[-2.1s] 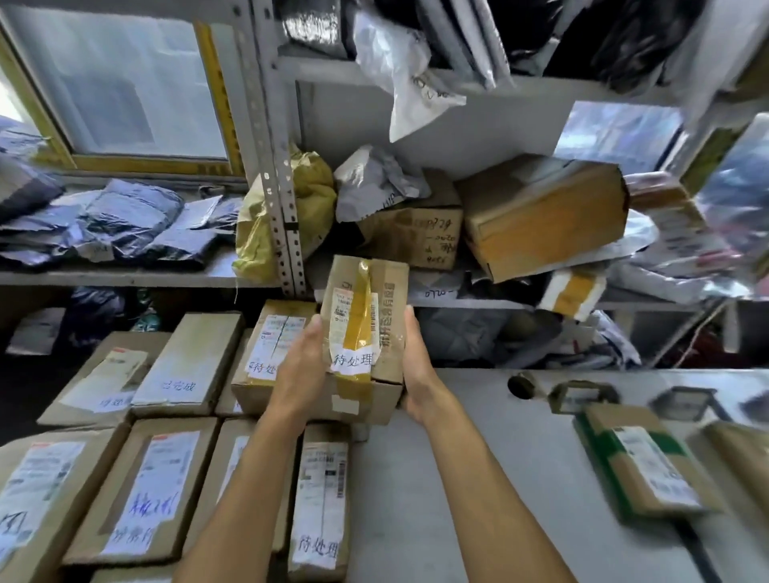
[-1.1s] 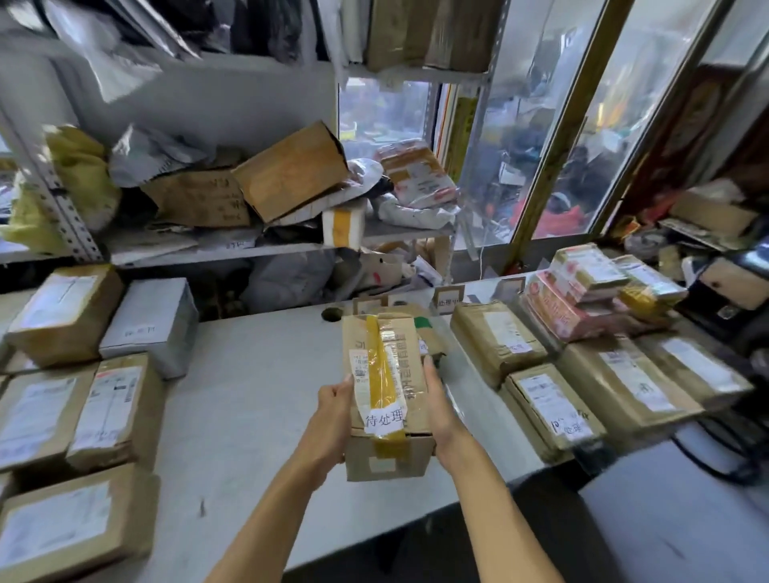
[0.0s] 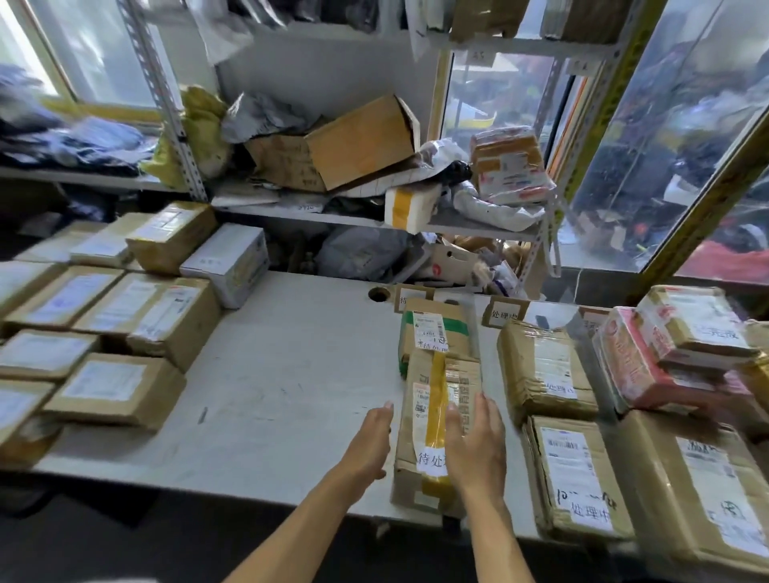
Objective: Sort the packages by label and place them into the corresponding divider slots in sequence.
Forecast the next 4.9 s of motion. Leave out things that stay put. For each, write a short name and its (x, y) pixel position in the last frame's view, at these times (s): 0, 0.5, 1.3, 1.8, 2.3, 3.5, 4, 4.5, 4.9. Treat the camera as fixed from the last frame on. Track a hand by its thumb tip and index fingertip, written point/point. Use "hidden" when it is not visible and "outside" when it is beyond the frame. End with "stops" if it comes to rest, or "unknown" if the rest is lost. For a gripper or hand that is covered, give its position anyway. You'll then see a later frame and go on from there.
brown box with a red-cornered label and handwriting: (60, 244) (60, 244) (60, 244) (60, 244) (60, 244) (47, 230) outside (4, 268) (2, 459)
left hand: (390, 400)/(392, 406) (183, 361)/(174, 342) outside outside outside outside/(39, 220) outside outside outside/(1, 421)
right hand: (451, 403)/(478, 384) (264, 355)/(303, 319) outside/(1, 308) outside/(22, 263) outside/(34, 238) (29, 183)/(79, 219) outside/(41, 185) outside/(12, 243) outside/(3, 430)

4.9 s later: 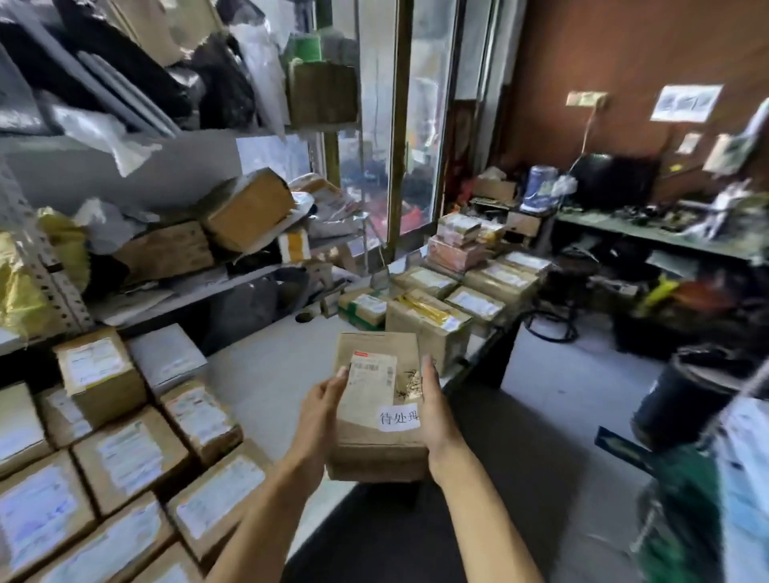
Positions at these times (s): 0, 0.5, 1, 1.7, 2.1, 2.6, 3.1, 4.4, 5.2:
brown box with a red-cornered label and handwriting: (379, 403) (458, 353) (408, 271) (376, 267) (376, 288) stops
left hand: (348, 365)/(365, 383) (442, 311)/(435, 331) (389, 238)/(390, 258) (362, 247)/(364, 258) (373, 254)/(367, 275) (347, 275)/(324, 283) (263, 365)/(215, 378) (75, 352)/(30, 366) (47, 354)/(85, 350)
right hand: (422, 354)/(391, 360) (500, 311)/(471, 321) (432, 234)/(415, 246) (384, 235)/(374, 247) (382, 261)/(374, 281) (361, 262)/(360, 250) (277, 349)/(265, 319) (120, 361)/(134, 335) (110, 319)/(81, 344)

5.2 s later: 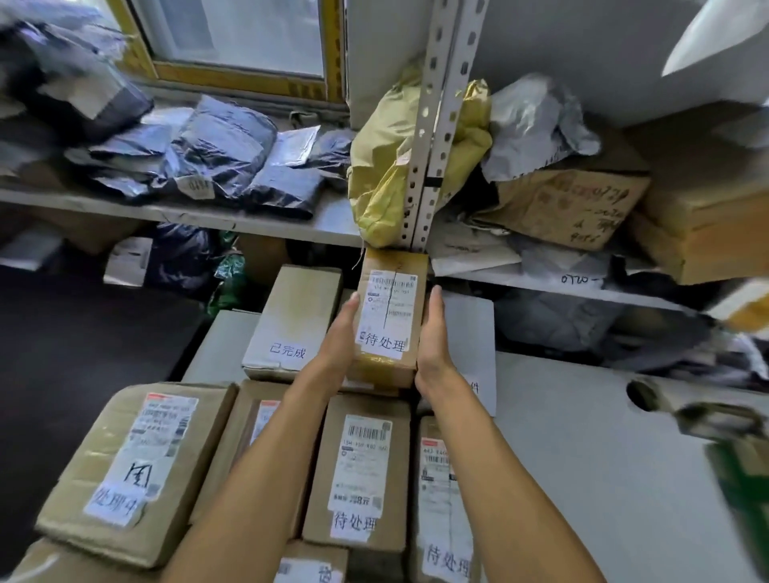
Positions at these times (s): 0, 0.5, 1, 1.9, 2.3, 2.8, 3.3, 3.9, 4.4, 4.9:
small narrow box with yellow-taped ends: (388, 319) (438, 367) (705, 568) outside outside outside outside outside outside outside
left hand: (358, 294)/(390, 306) (405, 343)/(449, 352) (733, 563)/(757, 578) outside outside outside outside outside outside outside
right hand: (435, 292)/(391, 294) (508, 351)/(444, 338) outside/(743, 546) outside outside outside outside outside outside outside

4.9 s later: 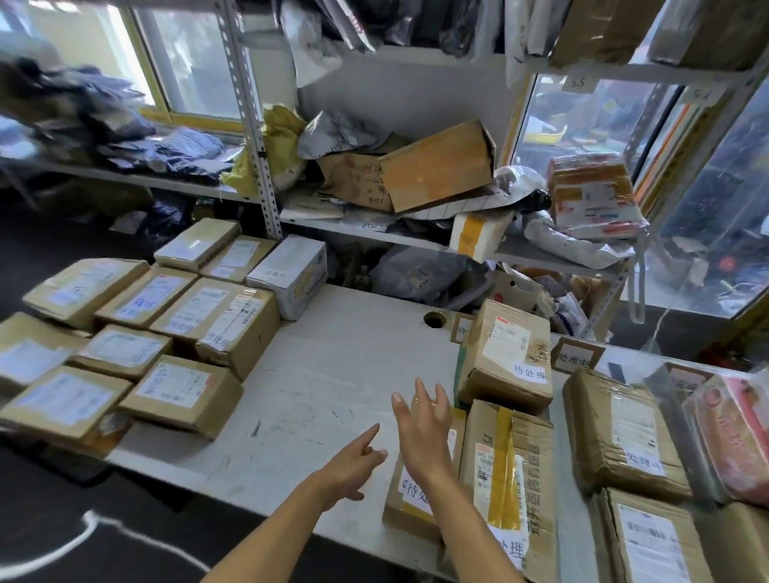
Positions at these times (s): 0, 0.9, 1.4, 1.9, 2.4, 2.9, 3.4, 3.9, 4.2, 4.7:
worn flat box with a black mark on its label: (84, 288) (84, 288) (84, 288) (84, 288) (79, 291) (67, 262) (55, 253) (75, 377) (81, 563) outside
left hand: (390, 446)/(380, 420) outside outside outside (34, 265)/(37, 266) (21, 229)/(50, 244) (16, 205)/(55, 233) (55, 310)/(56, 346) (60, 465)/(62, 522) outside
right hand: (395, 392)/(415, 372) (55, 347)/(109, 314) (7, 321)/(58, 295) (47, 275)/(92, 268) (81, 250)/(73, 268) (39, 211)/(84, 246) (36, 209)/(61, 220) (10, 352)/(104, 346) outside/(104, 543) outside

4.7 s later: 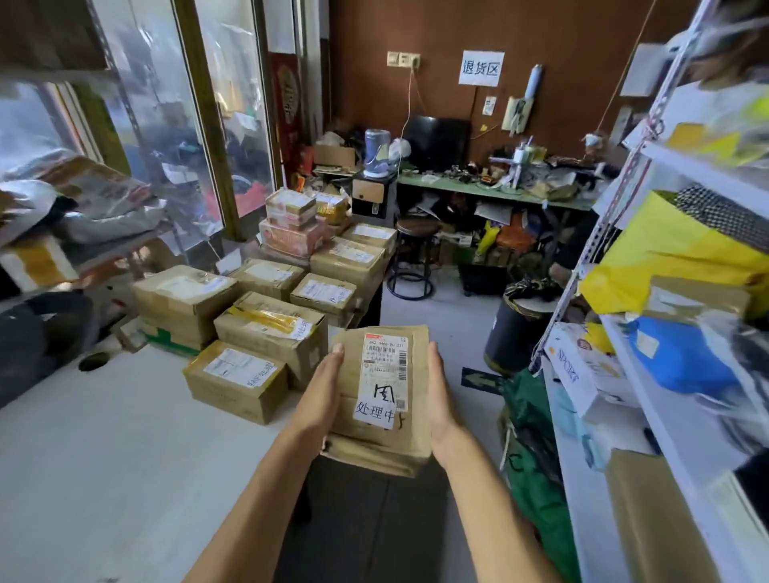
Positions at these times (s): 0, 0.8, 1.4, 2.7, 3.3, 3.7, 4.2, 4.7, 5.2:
worn flat box with a black mark on its label: (381, 396) (409, 288) (377, 242) (265, 252) stops
left hand: (343, 348)/(367, 356) (389, 239)/(396, 255) (360, 204)/(373, 211) (249, 231)/(256, 242) (247, 255)/(214, 264) (244, 427)/(209, 484) outside unknown
right hand: (430, 350)/(393, 360) (444, 244)/(420, 252) (400, 202)/(384, 210) (268, 199)/(261, 221) (238, 243)/(205, 231) (223, 379)/(152, 370) outside outside unknown

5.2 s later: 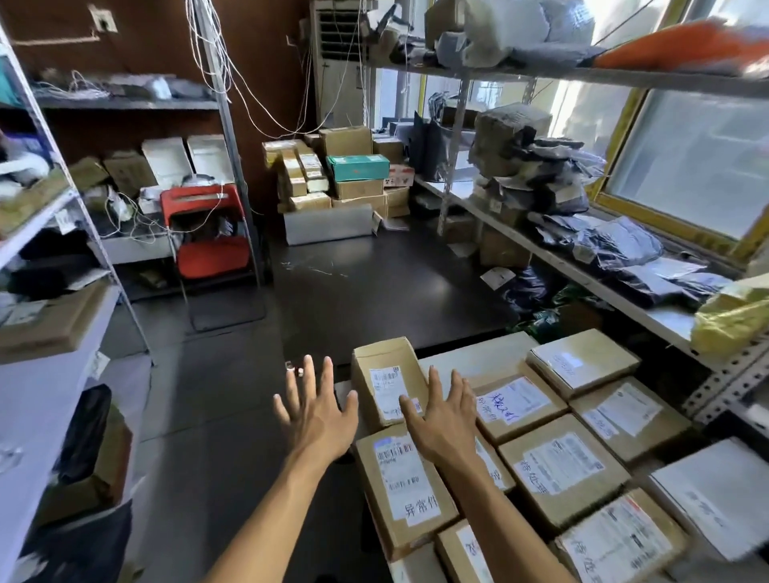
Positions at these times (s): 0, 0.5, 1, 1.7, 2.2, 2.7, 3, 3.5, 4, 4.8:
creased brown box with a white barcode label: (389, 382) (390, 382) (390, 384) (429, 344) (567, 458) outside hidden hidden hidden hidden
left hand: (350, 386)/(324, 354) (363, 365)/(344, 360) (360, 348)/(376, 379) (409, 293)/(424, 323) (544, 376)/(554, 424) outside unknown
right hand: (406, 391)/(436, 361) (400, 347)/(424, 343) (411, 330)/(393, 371) (468, 300)/(448, 325) (640, 435)/(626, 454) unknown

